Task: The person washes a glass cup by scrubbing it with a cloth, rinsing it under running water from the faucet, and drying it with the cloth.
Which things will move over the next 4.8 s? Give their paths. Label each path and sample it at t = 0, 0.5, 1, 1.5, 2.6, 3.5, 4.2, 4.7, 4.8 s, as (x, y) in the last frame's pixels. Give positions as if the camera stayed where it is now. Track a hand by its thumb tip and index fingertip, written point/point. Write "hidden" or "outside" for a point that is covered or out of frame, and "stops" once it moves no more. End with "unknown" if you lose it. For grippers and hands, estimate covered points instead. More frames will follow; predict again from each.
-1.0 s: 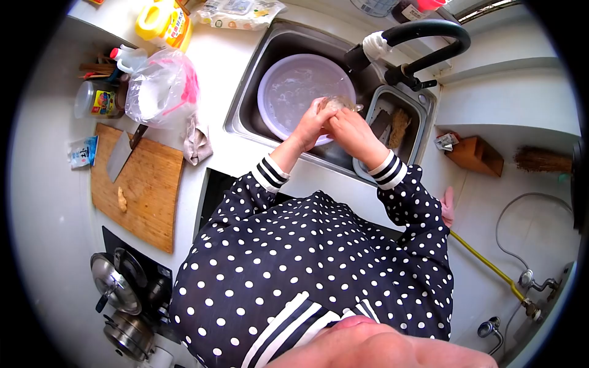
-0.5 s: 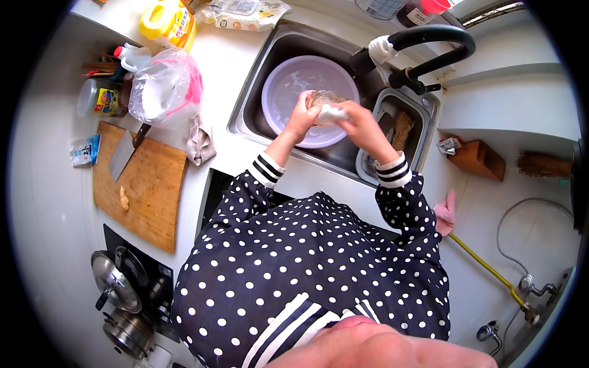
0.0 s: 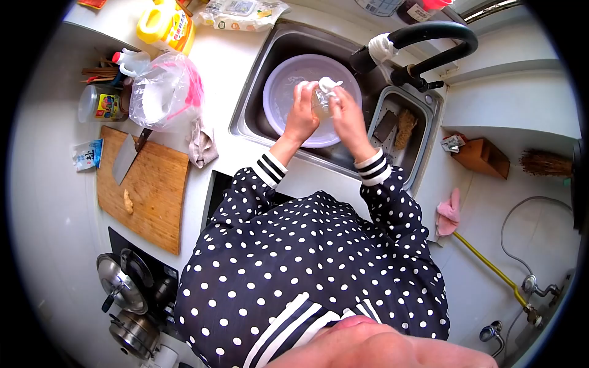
clear glass cup: (319, 99) (312, 100) (326, 96) (308, 102) (326, 140) (330, 108) (327, 104) (314, 95) (306, 92)
small white cloth: (328, 87) (344, 88) (345, 106) (342, 102) (334, 143) (336, 108) (334, 112) (333, 115) (340, 108)
left hand: (315, 104)/(316, 83) (312, 110)/(305, 88) (312, 98)/(331, 91) (301, 95)/(299, 94) (320, 113)/(337, 124) (330, 121)/(317, 85) (319, 119)/(314, 90) (298, 106)/(296, 84) (286, 104)/(283, 81)
right hand: (331, 100)/(330, 91) (348, 100)/(347, 85) (337, 107)/(341, 89) (339, 118)/(346, 92) (336, 147)/(331, 142) (352, 94)/(334, 91) (350, 89)/(330, 88) (340, 93)/(330, 96) (339, 94)/(337, 93)

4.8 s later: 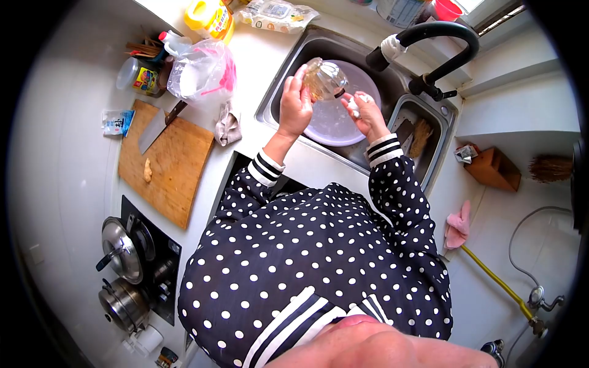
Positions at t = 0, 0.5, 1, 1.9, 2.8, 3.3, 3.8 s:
clear glass cup: (325, 80) (310, 80) (312, 78) (410, 153) (459, 189) (447, 203) (447, 203)
small white cloth: (357, 104) (358, 106) (358, 108) (415, 171) (456, 208) (393, 222) (296, 236)
left hand: (308, 88)/(306, 68) (293, 88)/(289, 68) (293, 88)/(287, 68) (392, 152)/(395, 147) (359, 159)/(360, 147) (338, 198)/(343, 192) (303, 244)/(292, 230)
right hand: (357, 90)/(355, 90) (368, 82)/(364, 94) (348, 94)/(350, 107) (417, 167)/(417, 153) (461, 192)/(458, 198) (356, 158)/(351, 149) (304, 228)/(291, 228)

